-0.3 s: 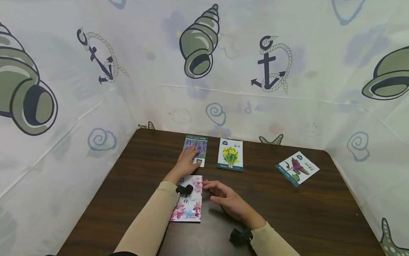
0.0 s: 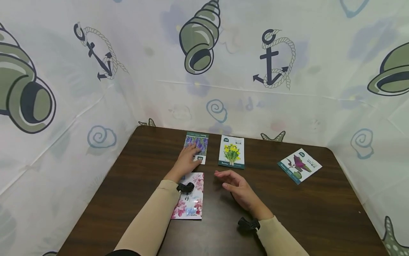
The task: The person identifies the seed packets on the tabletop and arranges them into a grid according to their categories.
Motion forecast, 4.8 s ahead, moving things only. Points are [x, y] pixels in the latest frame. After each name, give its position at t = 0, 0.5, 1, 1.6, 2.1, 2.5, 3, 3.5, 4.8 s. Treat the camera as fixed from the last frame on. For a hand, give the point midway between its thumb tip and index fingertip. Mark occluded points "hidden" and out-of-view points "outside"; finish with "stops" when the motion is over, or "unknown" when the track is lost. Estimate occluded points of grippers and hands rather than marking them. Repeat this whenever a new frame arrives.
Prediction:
white seed packet with magenta flower picture: [300, 166] [300, 166] [300, 166] [300, 166] [300, 166] [300, 166] [300, 166] [299, 165] [284, 172]
right hand: [215, 180] [235, 169] [258, 161] [279, 159] [301, 160] [295, 160] [290, 161] [281, 164] [269, 175]

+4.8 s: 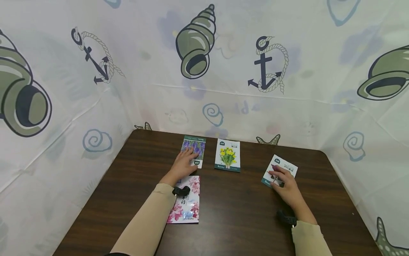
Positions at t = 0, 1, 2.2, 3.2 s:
white seed packet with magenta flower picture: [279, 174] [277, 177] [267, 190] [244, 198]
right hand: [265, 177] [262, 178] [252, 184] [231, 197]

